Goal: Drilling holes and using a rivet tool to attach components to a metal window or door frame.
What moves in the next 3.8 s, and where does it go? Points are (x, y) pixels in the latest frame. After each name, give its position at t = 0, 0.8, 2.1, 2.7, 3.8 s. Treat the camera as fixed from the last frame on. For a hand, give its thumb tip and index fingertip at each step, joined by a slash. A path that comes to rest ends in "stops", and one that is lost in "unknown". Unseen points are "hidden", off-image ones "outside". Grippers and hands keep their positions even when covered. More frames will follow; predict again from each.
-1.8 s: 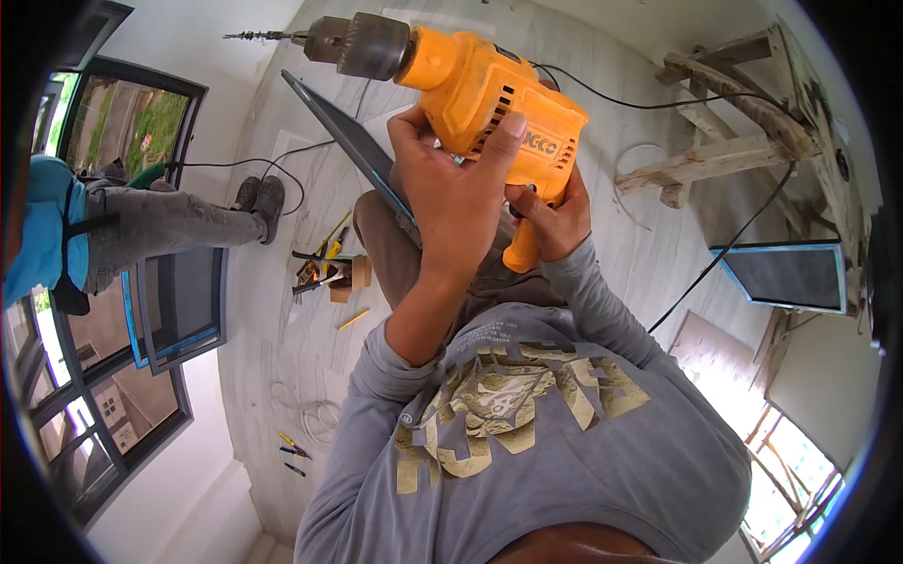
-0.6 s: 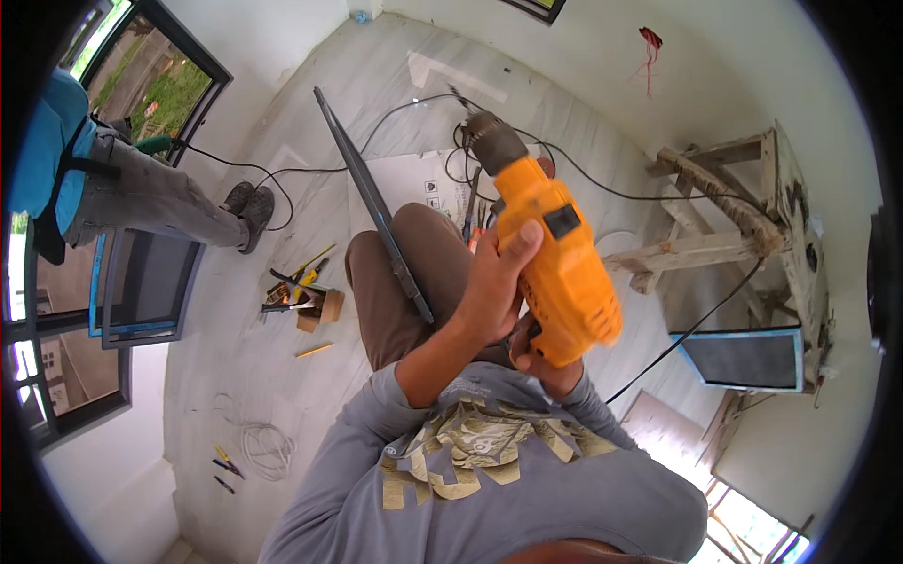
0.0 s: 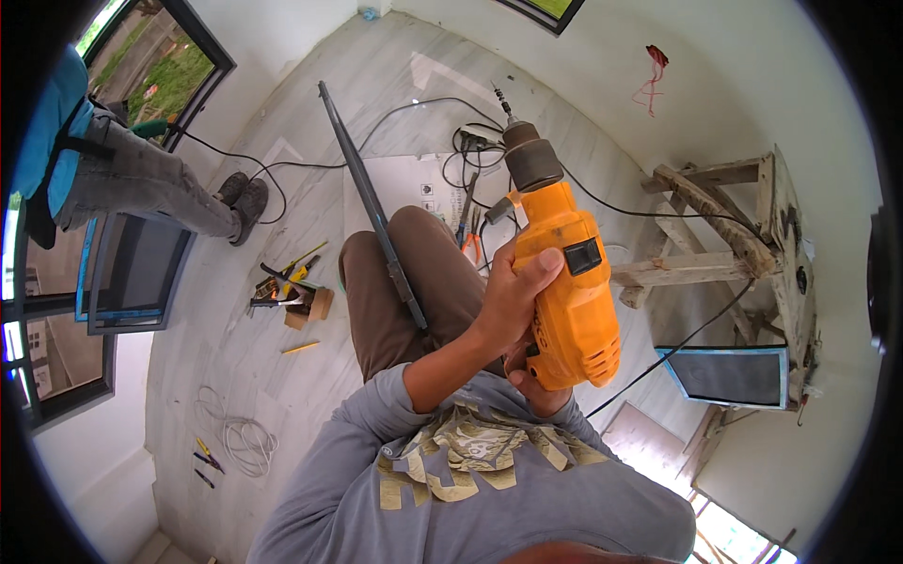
orange electric drill: (564, 275) (587, 273) (576, 263) (571, 273) (535, 323)
dark metal screen frame: (370, 197) (370, 197) (381, 235) (391, 236) (378, 239)
left hand: (552, 252)/(572, 244) (577, 252)/(586, 229) (404, 282)/(397, 288) (403, 284)/(399, 291) (410, 282)/(408, 291)
right hand: (507, 374)/(513, 363) (537, 369)/(546, 331) (570, 349)/(569, 308) (563, 359)/(567, 323) (558, 411)/(558, 386)

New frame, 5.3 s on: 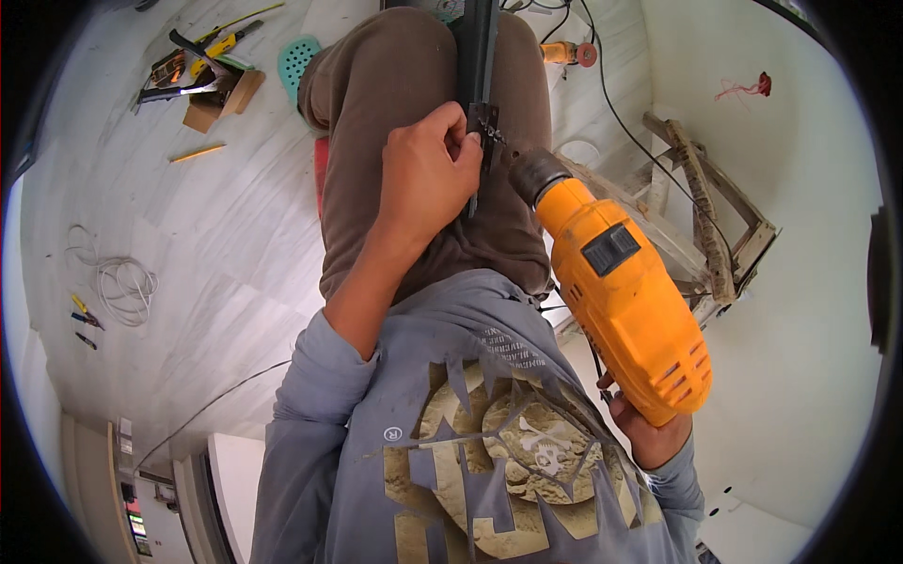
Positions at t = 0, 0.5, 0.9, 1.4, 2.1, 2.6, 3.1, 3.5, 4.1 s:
orange electric drill: (621, 289) (640, 298) (625, 303) (633, 310) stops
right hand: (618, 410)/(613, 378) (636, 420)/(631, 401) (630, 428)/(623, 407) (634, 438)/(627, 412) (641, 437)/(634, 412) (640, 439)/(634, 416) (642, 441)/(636, 414) (637, 450)/(635, 416) (644, 442)/(633, 413)

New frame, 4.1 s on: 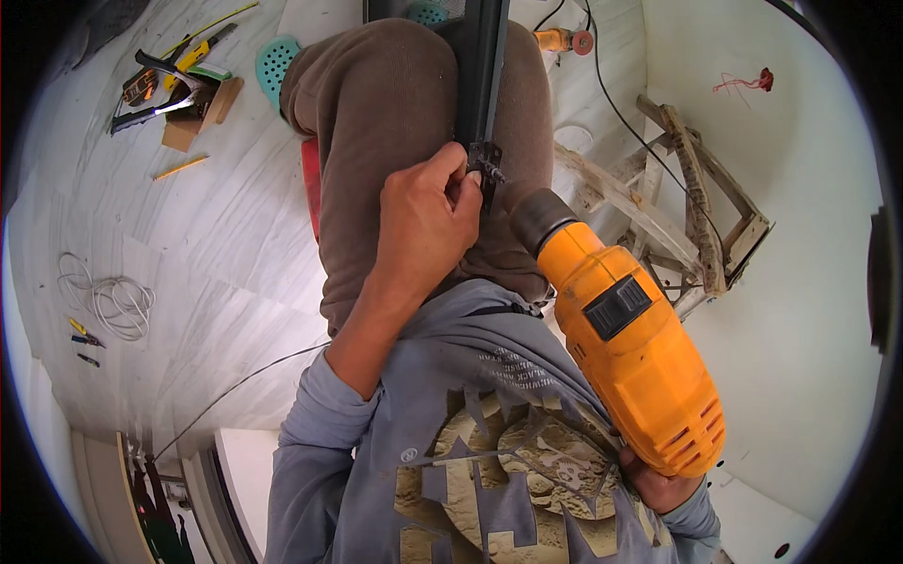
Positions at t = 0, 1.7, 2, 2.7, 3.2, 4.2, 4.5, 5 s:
orange electric drill: (628, 336) (594, 69) outside outside outside outside stops
dark metal screen frame: (483, 79) outside outside outside outside outside outside outside
left hand: (472, 175)/(455, 185) (423, 162)/(412, 176) (412, 195)/(403, 206) (428, 206)/(416, 220) (411, 172)/(400, 187) (408, 107)/(399, 118) (394, 125)/(388, 118) unknown
right hand: (629, 451)/(620, 427) (604, 120)/(588, 112) (474, 23)/(463, 26) (461, 25)/(452, 25) (457, 29)/(471, 23) (472, 52)/(494, 29) (483, 52)/(504, 31) (480, 44)/(499, 24)

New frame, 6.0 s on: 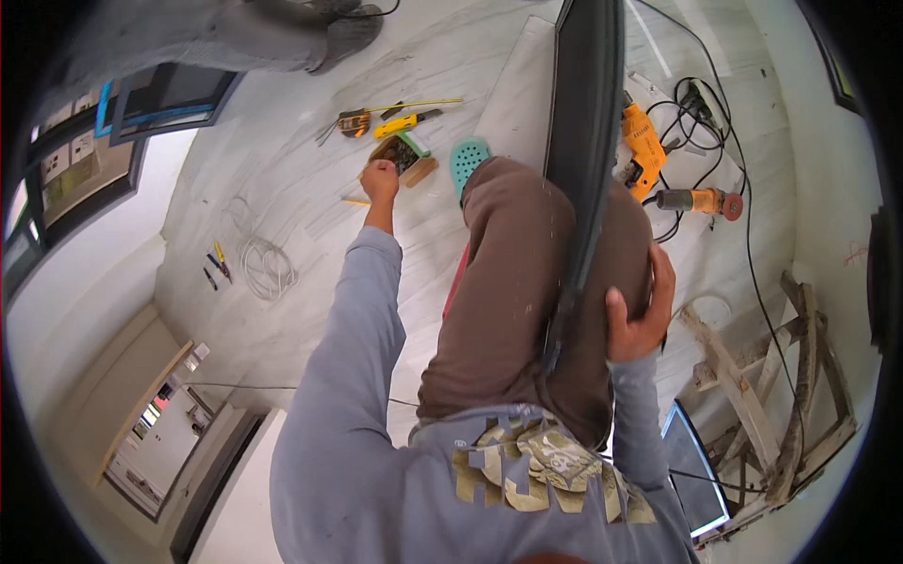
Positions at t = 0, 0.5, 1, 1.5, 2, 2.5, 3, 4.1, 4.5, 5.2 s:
small blind rivet: hidden hidden hidden hidden (383, 154) (279, 458) hidden hidden hidden hidden
left hand: (389, 164)/(389, 165) (407, 166)/(402, 163) (404, 154)/(398, 155) (394, 164)/(396, 165) (380, 147)/(385, 147) (263, 453)/(231, 431) (228, 358)/(236, 342) (221, 360)/(229, 345) (281, 320)/(297, 310) (322, 314)/(337, 303)
right hand: (613, 290)/(656, 246) (626, 311)/(674, 266) (631, 319)/(681, 275) (632, 299)/(673, 256) (647, 288)/(678, 245) (310, 417)/(268, 396) unknown

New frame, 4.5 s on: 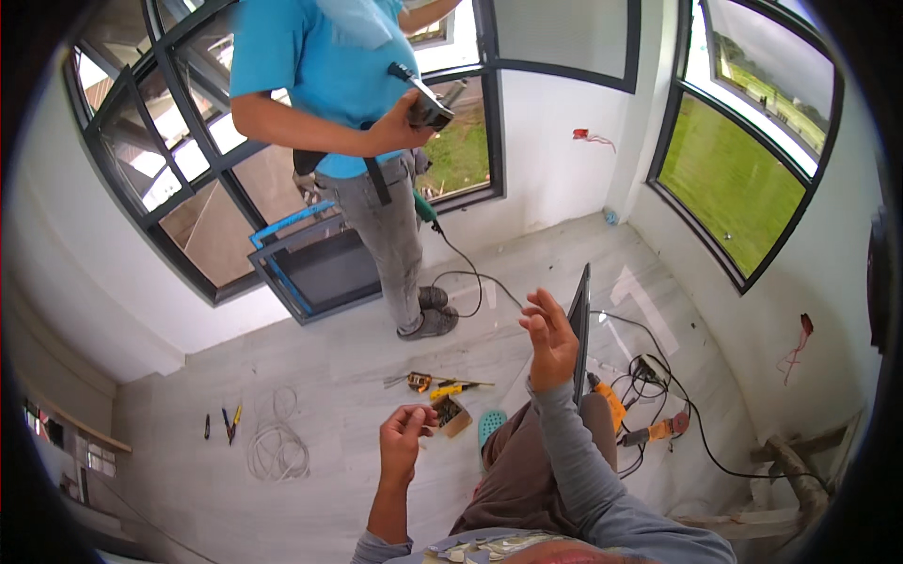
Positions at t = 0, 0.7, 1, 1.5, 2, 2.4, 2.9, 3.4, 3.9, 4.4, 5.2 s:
left hand: (419, 408)/(428, 410) (444, 415)/(452, 415) (501, 458)/(490, 446) (514, 467)/(499, 444) (507, 466)/(492, 445) (510, 468)/(499, 443) (508, 468)/(498, 443) (507, 466)/(498, 442) (503, 466)/(488, 436) (502, 468)/(484, 442) (383, 333)/(353, 342)
right hand: (532, 316)/(540, 289) (597, 345)/(599, 319) (652, 376)/(654, 367) (618, 417)/(624, 411) (604, 412)/(608, 408) (606, 414)/(608, 411) (605, 413)/(606, 411) (601, 413)/(604, 410) (598, 413)/(599, 408) (599, 419)/(602, 411) (604, 419)/(607, 412)

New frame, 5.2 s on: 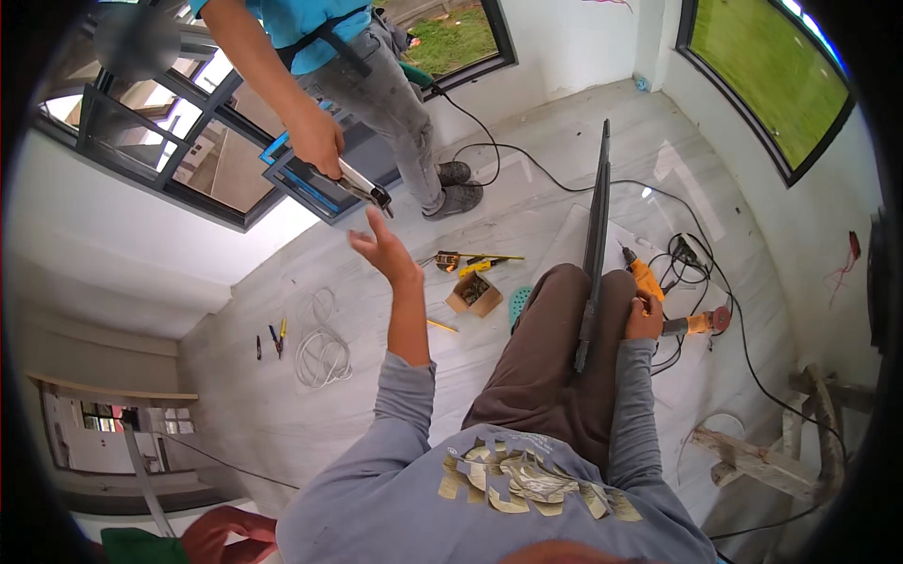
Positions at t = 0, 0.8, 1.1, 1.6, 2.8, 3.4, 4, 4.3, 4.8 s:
hand rivet gun with black grips: (356, 182) (551, 236) (714, 354) (715, 448) (725, 426) (651, 328) (625, 343) (639, 337) (658, 339)
small blind rivet: hidden hidden hidden hidden hidden (557, 210) (639, 247) (639, 243) (648, 271)
left hand: (375, 210)/(354, 227) (490, 348)/(513, 304) (641, 378)/(668, 273) (466, 291)/(465, 290) (483, 282)/(478, 282) (546, 203)/(544, 188) (628, 246)/(626, 217) (633, 311)/(628, 229) (563, 382)/(576, 347)
right hand: (635, 302)/(638, 293) (562, 362)/(555, 336) (689, 384)/(702, 358) (705, 459)/(706, 473) (714, 443)/(723, 446) (678, 332)/(624, 324) (651, 347)/(581, 350) (656, 341)/(606, 329) (697, 376)/(658, 336)

